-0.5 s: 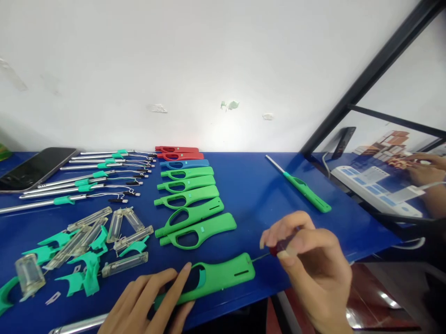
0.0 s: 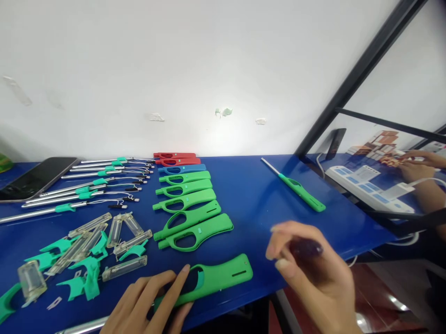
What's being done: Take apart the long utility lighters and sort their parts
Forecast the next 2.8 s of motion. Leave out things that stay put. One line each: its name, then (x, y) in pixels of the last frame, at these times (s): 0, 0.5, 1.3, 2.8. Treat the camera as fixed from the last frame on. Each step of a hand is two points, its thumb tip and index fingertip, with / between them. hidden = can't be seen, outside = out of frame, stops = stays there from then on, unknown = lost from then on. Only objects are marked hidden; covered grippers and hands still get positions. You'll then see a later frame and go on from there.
small dark-handled screwdriver: (304, 248) (268, 261) (267, 247) hidden
right hand: (272, 254)/(268, 238) (245, 262)/(247, 266) (242, 251)/(246, 247) unknown

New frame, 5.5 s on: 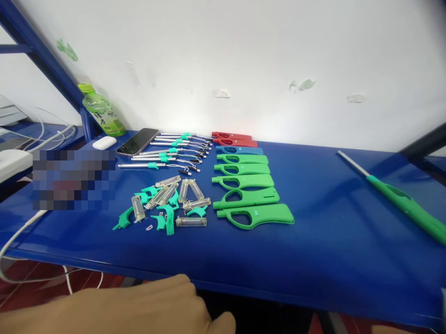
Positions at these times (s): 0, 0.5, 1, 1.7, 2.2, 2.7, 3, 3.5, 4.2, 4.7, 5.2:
green lighter body shell: hidden hidden (278, 274) (271, 270) (287, 272) (288, 270) (281, 269) (279, 270) (291, 269) (296, 266) (262, 272)
green lighter cover half: hidden hidden (282, 273) (273, 270) (340, 227) (347, 235) stops
metal nozzle tube with teal collar: hidden hidden (216, 264) (213, 257) (215, 258) (180, 255) (180, 255) (202, 263) (192, 264) (189, 261) hidden
teal plastic trigger: hidden hidden (269, 272) (265, 269) (267, 269) (264, 268) (261, 267) (233, 253) (196, 235) stops
clear fuel tank: hidden hidden hidden hidden (301, 267) (296, 265) (292, 263) (290, 261) (297, 266) (297, 259) (248, 264)
small dark-handled screwdriver: hidden hidden hidden (290, 293) (374, 251) (348, 298) (345, 297) (339, 288) (352, 302) (358, 304) (303, 305)

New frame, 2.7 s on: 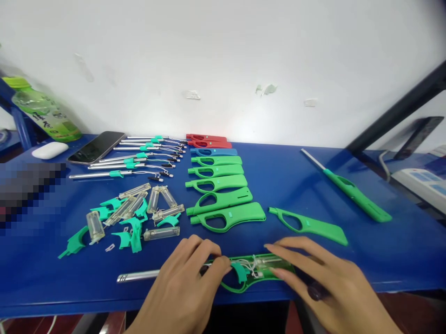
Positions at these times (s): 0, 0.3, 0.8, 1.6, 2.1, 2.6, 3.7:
green lighter body shell: (261, 270) (254, 271) (253, 271) (263, 269) (266, 266) (233, 280) (255, 268)
metal nozzle tube with teal collar: (150, 275) (149, 276) (174, 280) (162, 283) (158, 281) hidden (174, 277)
teal plastic trigger: (240, 272) (236, 272) (208, 263) (168, 249) stops
clear fuel tank: (270, 262) (268, 261) (265, 259) (272, 263) (270, 257) (225, 271) (196, 245)
small dark-handled screwdriver: (312, 288) (310, 286) (304, 280) (315, 291) (318, 293) (271, 306) (302, 283)
left hand: (213, 268)/(228, 267) (203, 270)/(223, 266) unknown
right hand: (282, 268)/(267, 250) (280, 271)/(265, 253) (285, 260)/(266, 255) (302, 267)/(279, 255) (288, 263)/(274, 251) (241, 277)/(225, 266) (269, 273)/(261, 243)

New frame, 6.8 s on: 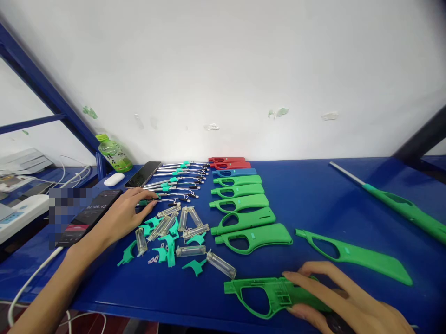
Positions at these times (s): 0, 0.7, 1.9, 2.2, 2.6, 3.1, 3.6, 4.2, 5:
green lighter body shell: hidden (363, 263) (312, 206) stops
green lighter cover half: (352, 254) hidden (356, 259) (349, 262) (346, 230) (326, 213) (347, 232) (351, 237) (356, 238)
green lighter shell half with sticker: (256, 238) (256, 238) (256, 238) (256, 238) (256, 238) (259, 238) (259, 236) (267, 242) (267, 245)
metal nozzle tube with teal collar: (159, 199) (148, 200) stops
clear fuel tank: (222, 264) (224, 269) (194, 251) stops
small dark-handled screwdriver: hidden outside (428, 290) (406, 292) (398, 253) (369, 230) (401, 262) (411, 269) (416, 270)
left hand: (158, 202)/(156, 199) (205, 275)/(228, 266) (206, 247)/(227, 240) unknown

